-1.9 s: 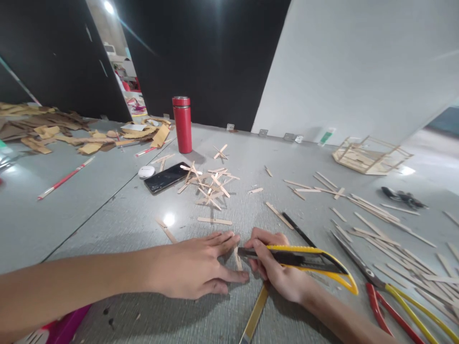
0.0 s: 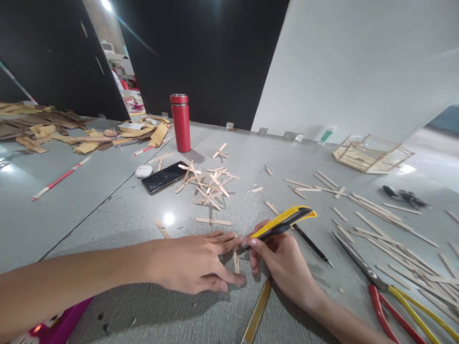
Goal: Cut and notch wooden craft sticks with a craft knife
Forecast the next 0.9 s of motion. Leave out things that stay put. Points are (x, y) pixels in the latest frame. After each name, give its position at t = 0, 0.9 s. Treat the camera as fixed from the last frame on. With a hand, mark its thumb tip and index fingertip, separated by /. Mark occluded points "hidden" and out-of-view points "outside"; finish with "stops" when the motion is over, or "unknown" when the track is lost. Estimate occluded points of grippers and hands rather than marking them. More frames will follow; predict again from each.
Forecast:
yellow and black utility knife: (280, 225) (267, 219)
right hand: (247, 234)/(246, 245) (237, 237)/(236, 238)

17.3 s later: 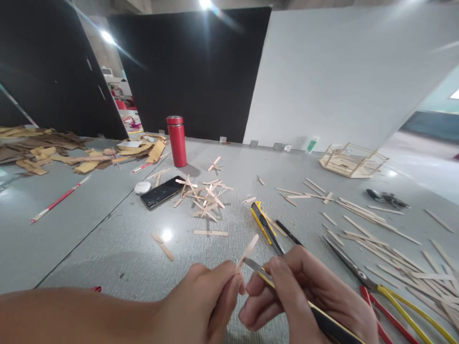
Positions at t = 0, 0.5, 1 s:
wooden craft stick: (244, 257) (244, 262) (229, 236)
left hand: (243, 281)/(237, 310) (245, 289)/(237, 320) (228, 244)/(236, 268)

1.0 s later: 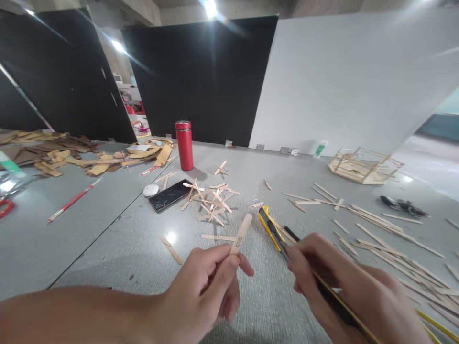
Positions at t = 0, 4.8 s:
wooden craft stick: (239, 242) (263, 299)
left hand: (239, 250)/(246, 274) (266, 299)/(260, 301)

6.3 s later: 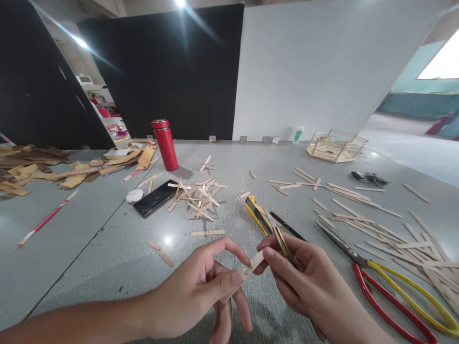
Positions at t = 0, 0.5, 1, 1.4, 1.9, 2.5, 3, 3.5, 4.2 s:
slim gold craft knife: (285, 252) (280, 250) (283, 265) (277, 274) (266, 270) (266, 264) (265, 273) (267, 266) (267, 268)
wooden craft stick: (247, 271) (250, 266) (246, 279) (242, 301) (237, 292) (239, 288) (235, 299) (237, 280) (244, 271)
left hand: (248, 265)/(249, 270) (243, 275)/(242, 279) (246, 283)/(246, 285) (254, 289)/(244, 292) (244, 285)/(242, 291) (241, 283)/(243, 280) (239, 286)/(245, 286) (234, 274)/(233, 279) (241, 294)/(244, 269)
right hand: (259, 242)/(257, 262) (255, 244)/(253, 261) (255, 247)/(254, 268) (251, 254)/(251, 282) (247, 249)/(247, 274) (248, 249)/(244, 273) (245, 253)/(244, 272) (249, 249)/(247, 269) (248, 252)/(247, 270)

